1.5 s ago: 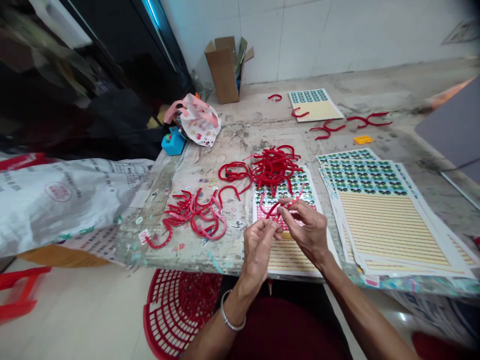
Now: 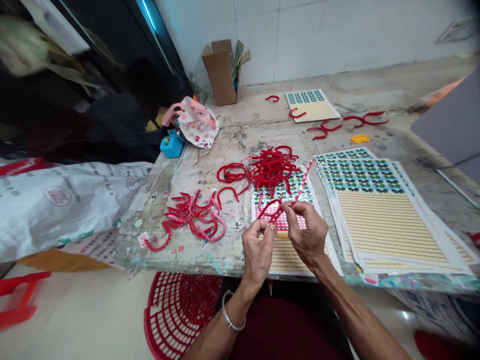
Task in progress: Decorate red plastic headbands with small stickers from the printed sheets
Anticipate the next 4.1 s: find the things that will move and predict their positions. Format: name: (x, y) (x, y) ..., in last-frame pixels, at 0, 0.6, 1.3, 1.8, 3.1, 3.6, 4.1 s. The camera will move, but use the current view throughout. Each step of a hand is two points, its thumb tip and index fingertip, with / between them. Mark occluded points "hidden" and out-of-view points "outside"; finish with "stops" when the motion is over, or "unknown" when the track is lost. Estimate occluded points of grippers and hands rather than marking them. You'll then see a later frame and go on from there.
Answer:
red plastic headband: (275, 205) (273, 208) (279, 212) (281, 220) (279, 212) (279, 219) (283, 220)
pink dotted sticker strip: (299, 194) (296, 197) (299, 195) (299, 197) (299, 199) (293, 212) (284, 225)
left hand: (274, 225)/(276, 233) (271, 225)/(275, 232) (276, 228)/(282, 232) (284, 221)/(290, 228) (281, 229)/(282, 237) (283, 229)/(286, 236) (284, 234)/(288, 241)
right hand: (287, 211)/(288, 210) (288, 207)/(288, 208) (288, 209)/(289, 208) (285, 220)/(285, 216) (288, 214)/(289, 215) (283, 227)/(281, 220) (290, 219)/(286, 214)

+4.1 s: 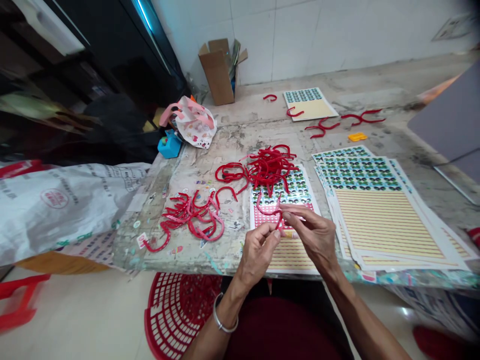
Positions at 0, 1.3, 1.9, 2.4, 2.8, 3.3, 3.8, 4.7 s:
red plastic headband: (280, 219) (279, 224) (276, 214) (279, 213) (283, 215) (281, 218) (271, 218) (218, 222)
red plastic headband: (265, 213) (265, 213) (265, 213) (265, 213) (265, 213) (265, 213) (265, 213) (279, 208)
pink dotted sticker strip: (281, 224) hidden (277, 219) (279, 213) (283, 216) (283, 218) (272, 218) hidden
left hand: (281, 232)/(285, 240) (281, 230)/(285, 239) (280, 240)/(285, 241) (277, 237)/(285, 233) (280, 237)/(287, 230) (280, 238)/(285, 237) (266, 237)/(273, 236) (272, 212)/(277, 212)
right hand: (287, 218)/(283, 212) (284, 227)/(279, 216) (280, 230)/(282, 234) (276, 231)/(280, 222) (278, 231)/(280, 226) (282, 223)/(282, 224) (282, 210)/(275, 217) (298, 220)/(300, 219)

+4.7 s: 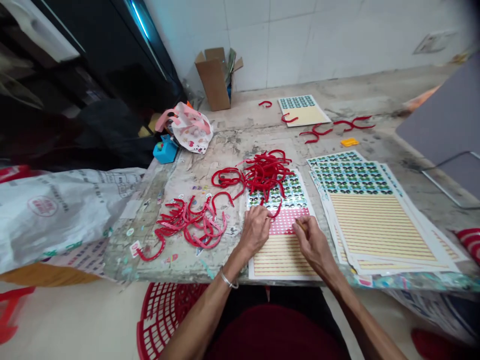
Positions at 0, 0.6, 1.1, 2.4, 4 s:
red plastic headband: (275, 214) (272, 215) (273, 220) (248, 210) (253, 213)
small yellow craft knife: (291, 232) (286, 219) hidden hidden hidden
left hand: (269, 218)/(274, 218) (273, 228)/(275, 228) (258, 217)/(264, 216) (251, 229)/(253, 231) (254, 229)/(256, 233)
right hand: (295, 226)/(296, 225) (275, 220)/(279, 229) (286, 226)/(281, 223) (266, 229)/(264, 230) (337, 200)/(334, 202)

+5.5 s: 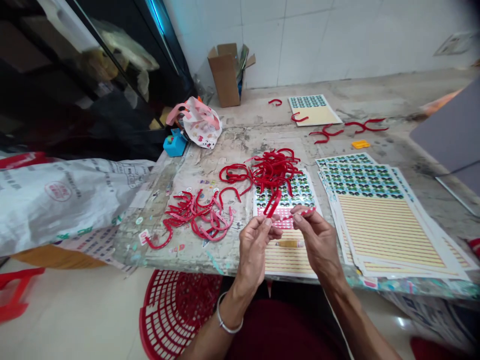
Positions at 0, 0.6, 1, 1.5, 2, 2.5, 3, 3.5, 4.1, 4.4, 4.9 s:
red plastic headband: (274, 201) (277, 210) (277, 210) (277, 210) (279, 213) (275, 212) (276, 213) (279, 213) (282, 218) (285, 218) (285, 225)
pink dotted sticker strip: (294, 213) (290, 208) (288, 209) (290, 208) (293, 206) (294, 208) (298, 200) (305, 197) (309, 202) (308, 209) hidden
left hand: (270, 220)/(274, 222) (277, 225)/(283, 226) (277, 225)/(284, 226) (279, 225)/(286, 228) (279, 225)/(286, 229) (275, 224)/(279, 234) (276, 228)/(280, 237) (277, 231)/(283, 238) (287, 230)/(290, 236) (287, 231)/(290, 238) (289, 230)/(290, 243)
right hand: (295, 217)/(295, 216) (287, 214)/(283, 209) (286, 214)/(282, 206) (286, 214)/(283, 210) (286, 215)/(282, 210) (278, 221)/(278, 214) (284, 215)/(286, 201) (289, 215)/(292, 204) (291, 220)/(289, 214) (293, 217)/(288, 212) (288, 225)/(282, 222)

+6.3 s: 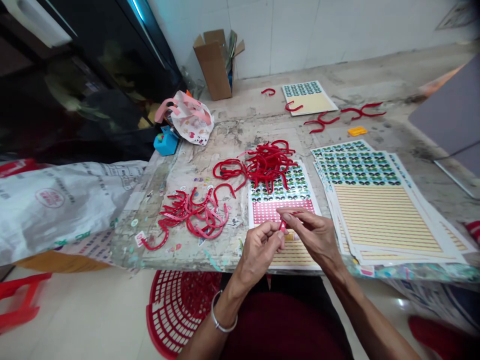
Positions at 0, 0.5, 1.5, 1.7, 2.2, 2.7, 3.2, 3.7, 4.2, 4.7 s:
left hand: (285, 232)/(287, 241) (286, 230)/(289, 243) (281, 237)/(286, 242) (281, 238)/(286, 242) (285, 238)/(292, 233) (285, 240)/(289, 230) (286, 241)/(291, 230) (285, 241)/(292, 232) stops
right hand: (287, 219)/(281, 215) (286, 225)/(279, 218) (279, 230)/(279, 207) (280, 232)/(281, 205) (286, 227)/(284, 208) (294, 225)/(292, 211) (294, 223)/(291, 220) (291, 224)/(292, 226) (298, 222)/(290, 214) (297, 221)/(295, 222)

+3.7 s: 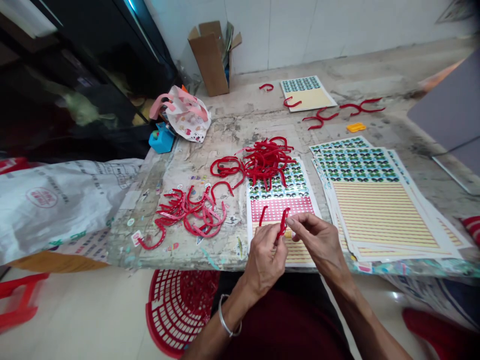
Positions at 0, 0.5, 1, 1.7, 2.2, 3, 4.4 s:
right hand: (289, 222)/(290, 224) (296, 221)/(288, 212) (295, 219)/(293, 221) (299, 223)/(298, 223) (300, 229)/(299, 228) (297, 215)/(296, 213) (284, 223)/(285, 210)

